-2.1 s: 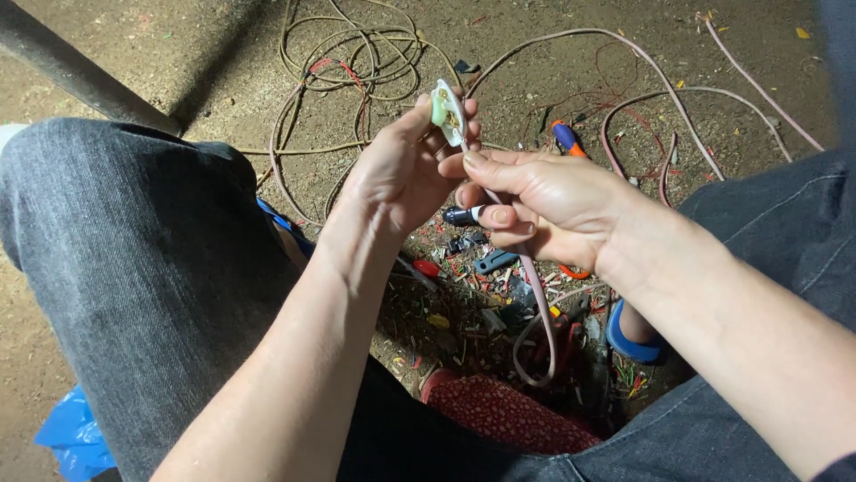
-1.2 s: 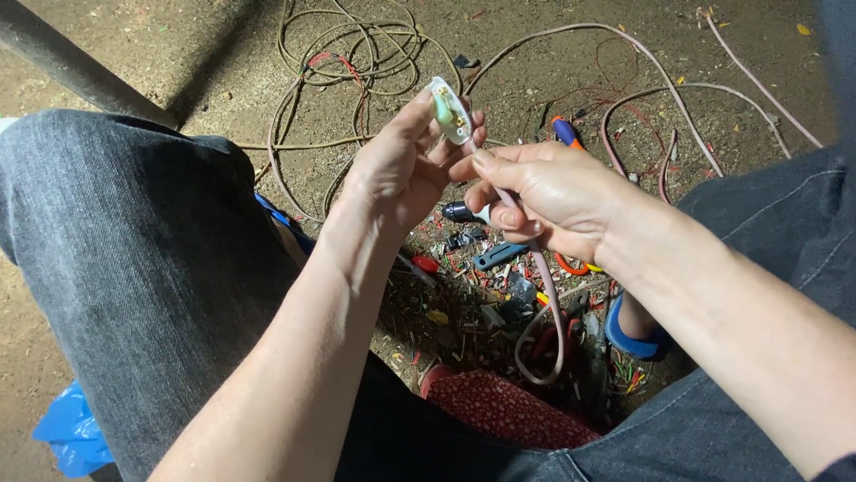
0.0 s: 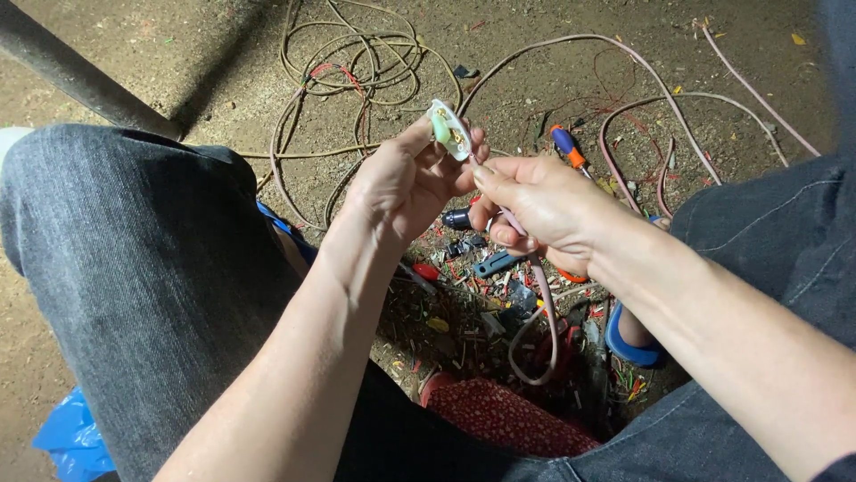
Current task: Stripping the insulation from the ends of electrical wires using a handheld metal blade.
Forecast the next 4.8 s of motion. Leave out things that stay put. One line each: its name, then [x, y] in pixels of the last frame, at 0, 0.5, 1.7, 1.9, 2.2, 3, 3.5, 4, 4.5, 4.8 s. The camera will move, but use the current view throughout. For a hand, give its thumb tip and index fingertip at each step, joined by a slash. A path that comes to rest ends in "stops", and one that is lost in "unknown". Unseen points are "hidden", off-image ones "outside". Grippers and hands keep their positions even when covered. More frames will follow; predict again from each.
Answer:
left hand: [420, 127]/[444, 111] [424, 133]/[447, 113] [442, 125]/[451, 114] [440, 129]/[445, 116] [436, 123]/[440, 108] [447, 131]/[454, 114] [450, 134]/[458, 117] [444, 136]/[462, 118] [446, 131]/[457, 122] [443, 132]/[454, 125]
right hand: [481, 170]/[462, 186] [477, 164]/[462, 186] [487, 168]/[464, 186] [489, 166]/[472, 179] [493, 163]/[476, 175] [488, 170]/[491, 171] [481, 168]/[485, 175] [475, 161]/[478, 178] [485, 154]/[483, 171] [473, 158]/[483, 174]

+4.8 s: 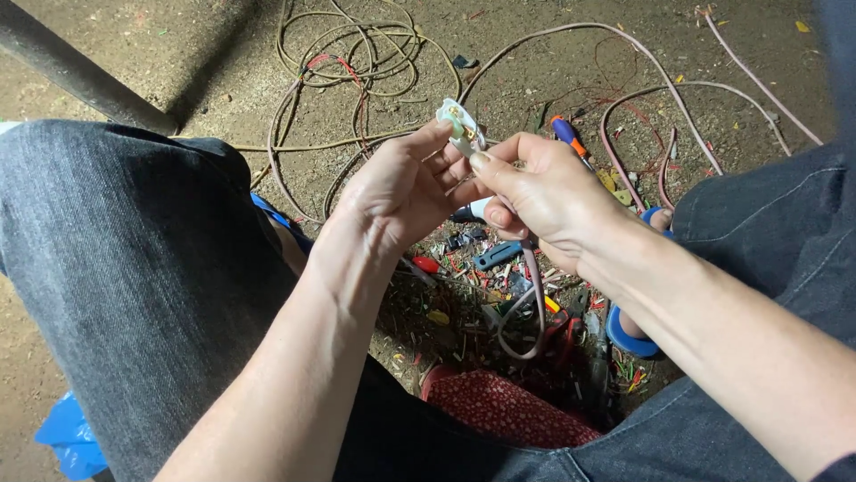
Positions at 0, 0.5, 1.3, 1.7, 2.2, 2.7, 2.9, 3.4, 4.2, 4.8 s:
pink electrical cable: [534, 270] [522, 267] [522, 270] [522, 271] [523, 265] [522, 262] stops
right hand: [474, 150]/[484, 166] [468, 152]/[484, 165] [474, 152]/[485, 176] [481, 152]/[491, 174] [482, 138]/[493, 154] [486, 136]/[498, 152] [485, 139]/[501, 150] [486, 148]/[501, 155] [488, 154]/[496, 162] [486, 145]/[493, 159]

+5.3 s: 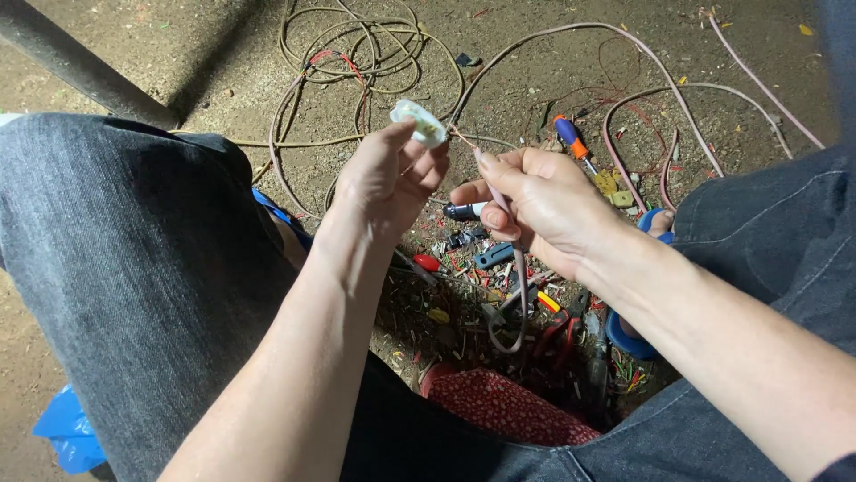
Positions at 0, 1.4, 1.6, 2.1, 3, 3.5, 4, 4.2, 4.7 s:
white and green plug housing: [420, 123] hidden hidden hidden [419, 244] stops
pink electrical cable: [520, 265] [499, 250] [505, 249] [519, 246] [523, 261] [526, 263] [523, 265] [530, 263] [531, 247]
left hand: [405, 124]/[415, 128] [377, 193]/[374, 190] [436, 148]/[424, 153] [488, 136]/[493, 136] [464, 136]/[470, 144] [397, 108]/[394, 121] [486, 134]/[471, 145] [486, 132]/[478, 141] [479, 112]/[476, 116]
right hand: [487, 154]/[496, 166] [480, 150]/[487, 162] [492, 148]/[499, 154] [502, 149]/[507, 155] [484, 154]/[494, 162] [493, 159]/[501, 164] [492, 162]/[501, 169] [490, 150]/[498, 158] [496, 113]/[505, 139]

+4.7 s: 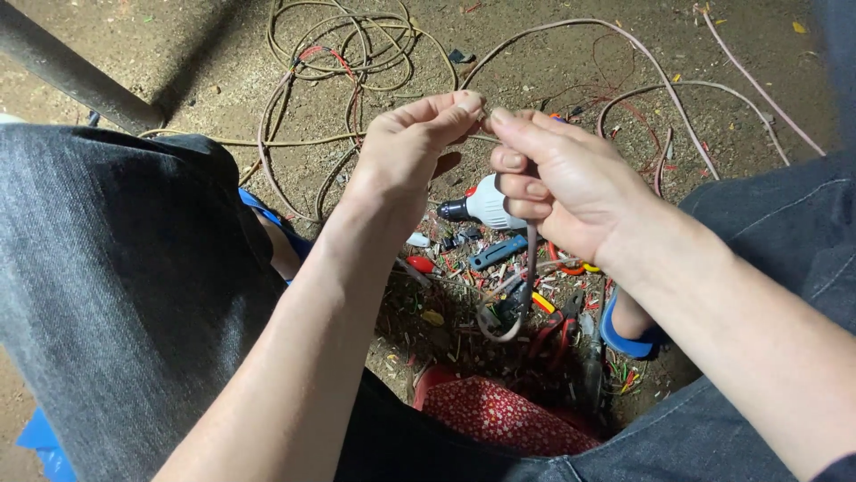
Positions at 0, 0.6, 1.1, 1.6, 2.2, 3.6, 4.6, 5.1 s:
pink electrical cable: [532, 241] [511, 218] [440, 257] [457, 265] [472, 267] [443, 274] [443, 292] [429, 276]
left hand: [478, 100]/[475, 104] [500, 136]/[511, 133] [482, 121]/[496, 124] [487, 143]/[513, 153] [502, 132]/[526, 153] [496, 126]/[510, 143] [490, 129]/[490, 135] [472, 135]/[484, 144]
right hand: [496, 100]/[506, 128] [505, 104]/[522, 120] [515, 108]/[510, 100] [509, 107]/[525, 121] [536, 99]/[543, 111] [516, 118]/[518, 126] [519, 122]/[519, 136] [508, 138]/[505, 126]

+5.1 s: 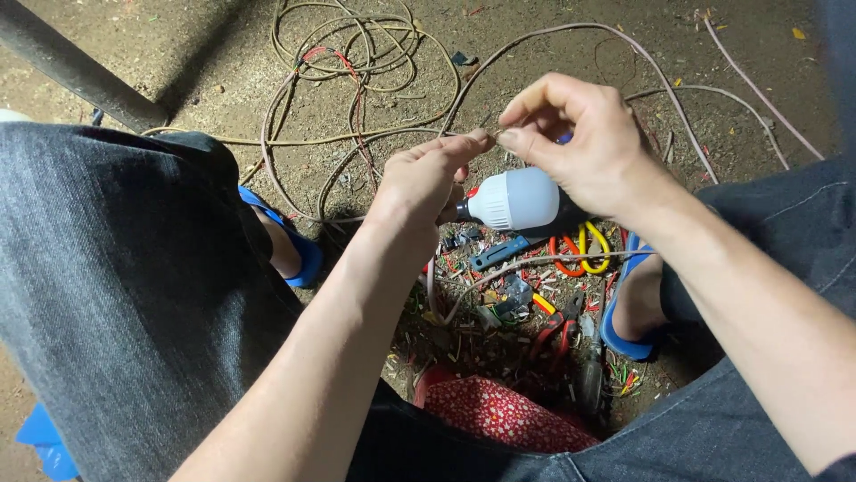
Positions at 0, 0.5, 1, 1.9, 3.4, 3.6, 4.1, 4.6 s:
pink electrical cable: [431, 277] [424, 280] [448, 258] [407, 252] [413, 257] [407, 266] [404, 260] [417, 275]
left hand: [475, 137]/[486, 146] [488, 142]/[493, 153] [491, 144]/[490, 141] [484, 152]/[489, 152] [486, 155]/[494, 161] [494, 159]/[498, 159] [482, 143]/[481, 169] [499, 160]/[495, 164]
right hand: [511, 141]/[508, 128] [518, 142]/[517, 147] [531, 135]/[541, 144] [515, 144]/[529, 160] [535, 158]/[555, 155] [532, 160]/[551, 152] [521, 139]/[511, 116] [524, 144]/[525, 165]

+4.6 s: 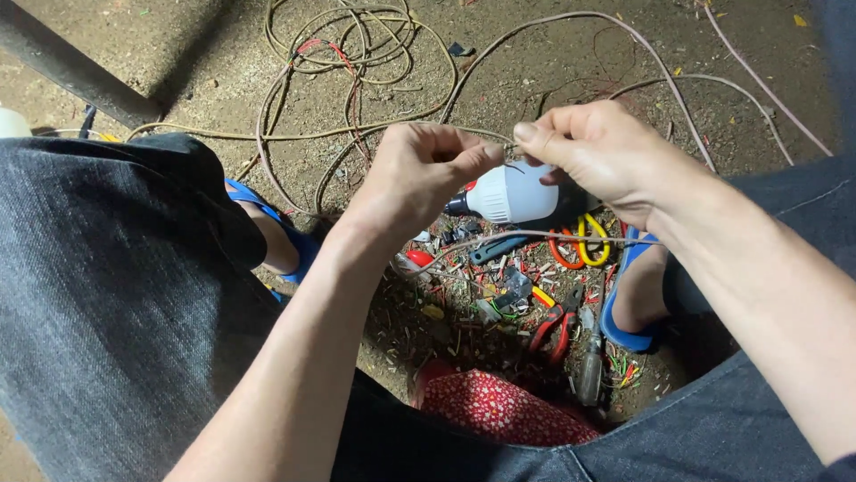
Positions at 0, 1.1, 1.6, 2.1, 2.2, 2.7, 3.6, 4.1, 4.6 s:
pink electrical cable: [412, 272] [400, 263] [401, 262] [387, 251] [387, 251] [402, 266] [432, 238] [448, 243] [452, 246]
left hand: [496, 154]/[492, 158] [472, 147]/[475, 160] [453, 133]/[459, 152] [477, 149]/[479, 148] [481, 153]/[479, 152] [481, 169]/[480, 171] [448, 109]/[461, 99] [462, 122]/[474, 111] [481, 135]/[471, 124]
right hand: [522, 138]/[523, 159] [518, 156]/[517, 155] [490, 140]/[490, 131] [504, 158]/[498, 161] [506, 157]/[499, 162] [497, 174]/[490, 177] [503, 141]/[502, 135] [493, 149]/[499, 146] [491, 122]/[488, 127]

